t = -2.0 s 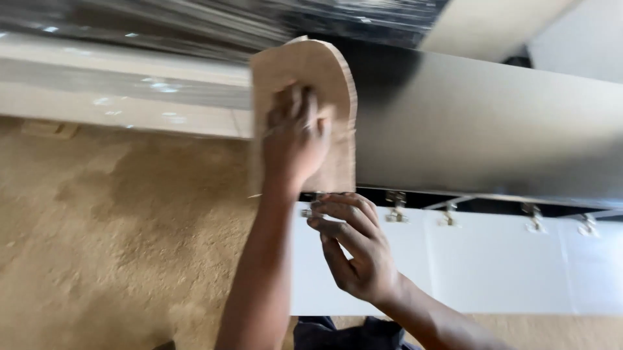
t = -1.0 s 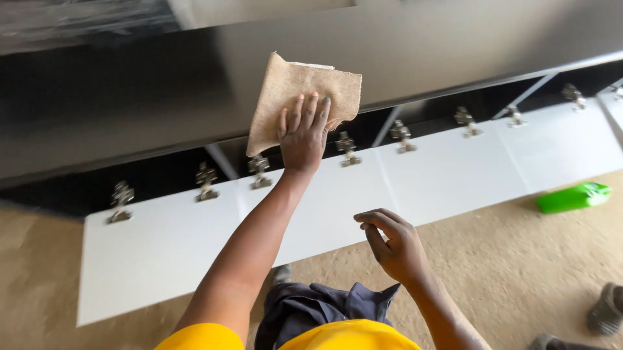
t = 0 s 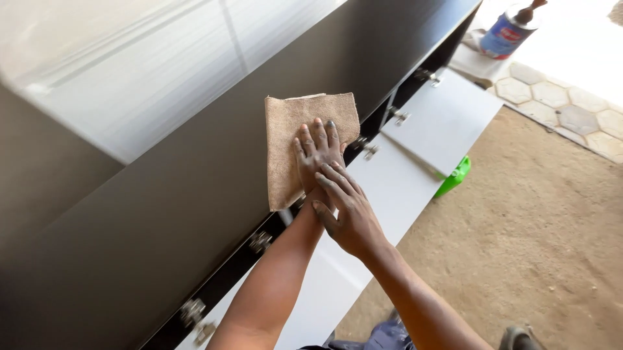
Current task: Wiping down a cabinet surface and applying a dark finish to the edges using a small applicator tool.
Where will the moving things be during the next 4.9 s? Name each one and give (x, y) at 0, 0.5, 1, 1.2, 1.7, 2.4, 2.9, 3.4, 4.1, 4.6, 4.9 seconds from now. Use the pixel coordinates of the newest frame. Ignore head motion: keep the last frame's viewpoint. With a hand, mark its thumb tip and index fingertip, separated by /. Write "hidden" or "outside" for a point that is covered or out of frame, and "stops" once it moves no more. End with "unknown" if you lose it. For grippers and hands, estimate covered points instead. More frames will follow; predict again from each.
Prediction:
beige cloth: (308, 141) (381, 68) (424, 20) (453, 24) (496, 63) (476, 38) stops
blue paint can: (506, 35) (506, 35) (506, 35) (506, 35) (506, 35) (513, 30) (518, 24) outside (517, 32) (516, 43) (523, 38)
round metal can lid: (523, 17) (523, 17) (523, 17) (523, 17) (523, 17) (523, 17) (522, 22) outside (477, 45) stops
round brush with orange handle: (530, 11) (530, 11) (530, 11) (530, 11) (530, 11) (533, 10) (536, 11) outside (547, 21) (545, 27) (550, 23)
left hand: (344, 145)/(330, 124) (426, 58)/(414, 42) (474, 7)/outside (503, 6)/(498, 4) (530, 44)/(518, 41) (511, 28)/(509, 31) (514, 24)/(507, 30) outside (524, 36)/(499, 45) (529, 36)/(514, 46) (528, 18)/(504, 34)
right hand: (315, 204)/(316, 175) (500, 121)/(496, 104) (553, 80)/(541, 71) (563, 50)/(551, 47) (517, 43)/(510, 49) (534, 11)/(531, 12) (538, 8)/(538, 11) outside (539, 21)/(541, 25) (540, 31)/(545, 33) (547, 33)/(544, 31)

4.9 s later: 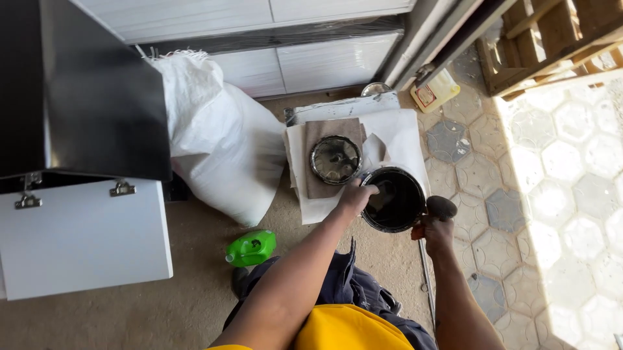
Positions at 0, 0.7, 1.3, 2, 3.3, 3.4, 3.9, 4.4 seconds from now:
blue paint can: (391, 198) (304, 235) (246, 286) (245, 261) (235, 268) (236, 269) (241, 265) (233, 281)
round brush with orange handle: (437, 212) (359, 178) (266, 224) (271, 242) hidden hidden (198, 345) (201, 348)
left hand: (379, 190)/(362, 177) (293, 210)/(275, 195) (189, 248)/(209, 259) (188, 259)/(202, 245) (192, 291)/(194, 271) (192, 291)/(194, 272) (195, 288)/(197, 268) (185, 299)/(184, 278)
right hand: (421, 219)/(424, 213) (359, 193)/(351, 189) (256, 236)/(255, 231) (258, 258)/(256, 256) (216, 289)/(223, 289) (221, 285)/(227, 285) (205, 320)/(204, 329) (197, 324)/(200, 320)

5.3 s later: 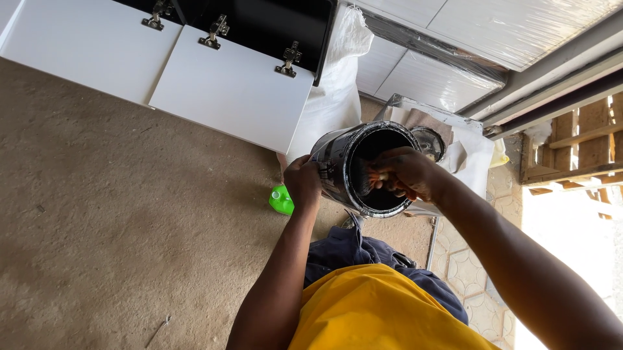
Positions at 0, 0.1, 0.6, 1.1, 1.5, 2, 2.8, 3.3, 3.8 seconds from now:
blue paint can: (366, 169) (366, 170) (366, 171) (366, 160) (373, 149) (374, 133) (371, 122) (357, 117) (362, 103)
round brush with orange handle: (370, 178) (369, 183) (386, 176) (393, 162) (398, 142) (413, 47) (370, 17) outside outside
left hand: (315, 169)/(316, 157) (316, 168)/(317, 156) (318, 167)/(317, 156) (320, 161)/(316, 152) (329, 152)/(326, 145) (342, 151)/(334, 152) (344, 157)/(342, 139) (340, 149)/(331, 134) (352, 135)/(335, 124)
right hand: (377, 166)/(372, 170) (372, 169)/(368, 171) (390, 167)/(390, 173) (397, 163)/(397, 167) (404, 138)/(399, 141) (421, 48)/(412, 45) (373, 25)/(372, 18) outside outside

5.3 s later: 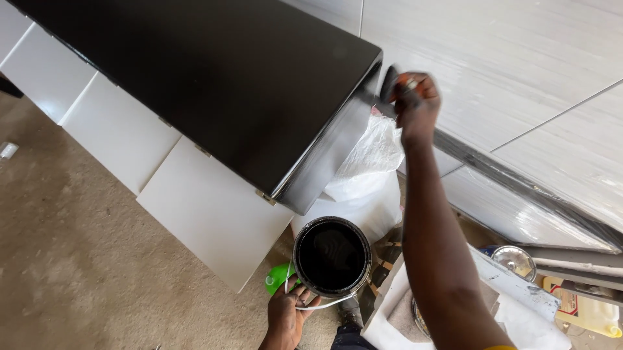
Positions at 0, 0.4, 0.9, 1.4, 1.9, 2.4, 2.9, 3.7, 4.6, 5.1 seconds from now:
blue paint can: (331, 257) (327, 269) (328, 274) (332, 264) (327, 278) (314, 313) outside outside outside outside
round brush with orange handle: (395, 86) (301, 212) (320, 183) (403, 91) (274, 258) (320, 317) (315, 346) outside outside outside
left hand: (302, 300)/(300, 275) (296, 312)/(295, 287) (297, 312)/(297, 288) (303, 308)/(301, 280) (295, 320)/(295, 294) (283, 344)/(284, 318) outside/(268, 346) outside outside outside
right hand: (398, 86)/(400, 82) (301, 216)/(305, 212) (321, 190)/(326, 184) (400, 94)/(405, 89) (292, 249)/(293, 243) (320, 313)/(323, 301) (334, 314)/(335, 313) outside outside outside

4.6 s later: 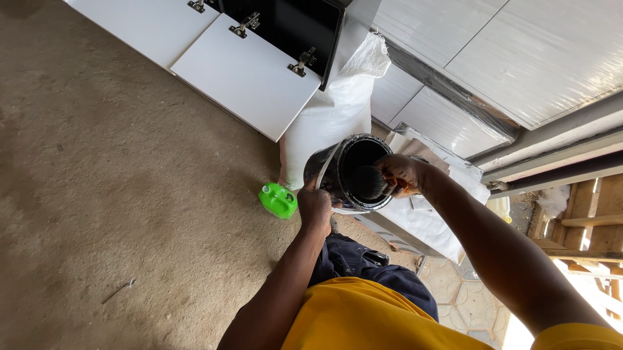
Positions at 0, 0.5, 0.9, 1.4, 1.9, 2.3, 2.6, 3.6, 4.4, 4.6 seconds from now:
blue paint can: (350, 174) (347, 172) (345, 164) (352, 148) (347, 135) (355, 128) (359, 129) (346, 158) (350, 132) (346, 139)
round brush with orange handle: (373, 182) (376, 177) (373, 196) (380, 124) (342, 73) (363, 36) (394, 5) (342, 71) (350, 65) (332, 90)
left hand: (330, 199)/(324, 166) (325, 195)/(321, 165) (322, 187)/(316, 158) (327, 169)/(315, 155) (336, 160)/(322, 145) (344, 148)/(328, 137) (344, 147)/(331, 134) (331, 171)/(323, 163) (337, 145)/(325, 140) (333, 157)/(322, 148)
right hand: (372, 178)/(382, 177) (369, 172)/(382, 178) (372, 182)/(365, 183) (383, 119)/(373, 121) (343, 78)/(347, 76) (367, 40)/(370, 38) (392, 8)/(395, 5) (347, 71)/(348, 72) (355, 68)/(356, 65) (339, 94)/(341, 88)

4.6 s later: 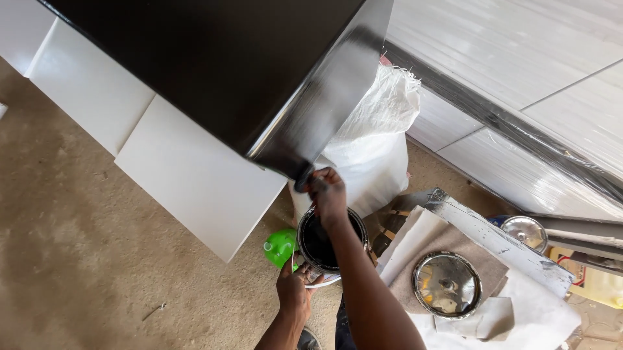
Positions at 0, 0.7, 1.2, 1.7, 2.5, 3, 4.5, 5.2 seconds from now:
blue paint can: (331, 240) (284, 327) outside outside outside outside outside outside
round brush with orange handle: (308, 179) (300, 331) hidden hidden outside outside outside hidden
left hand: (304, 276)/(298, 252) outside/(251, 311) outside outside outside outside outside/(196, 315) outside/(44, 337)
right hand: (318, 182)/(319, 176) (303, 316)/(304, 312) outside outside outside outside outside/(223, 345) (135, 332)/(146, 337)

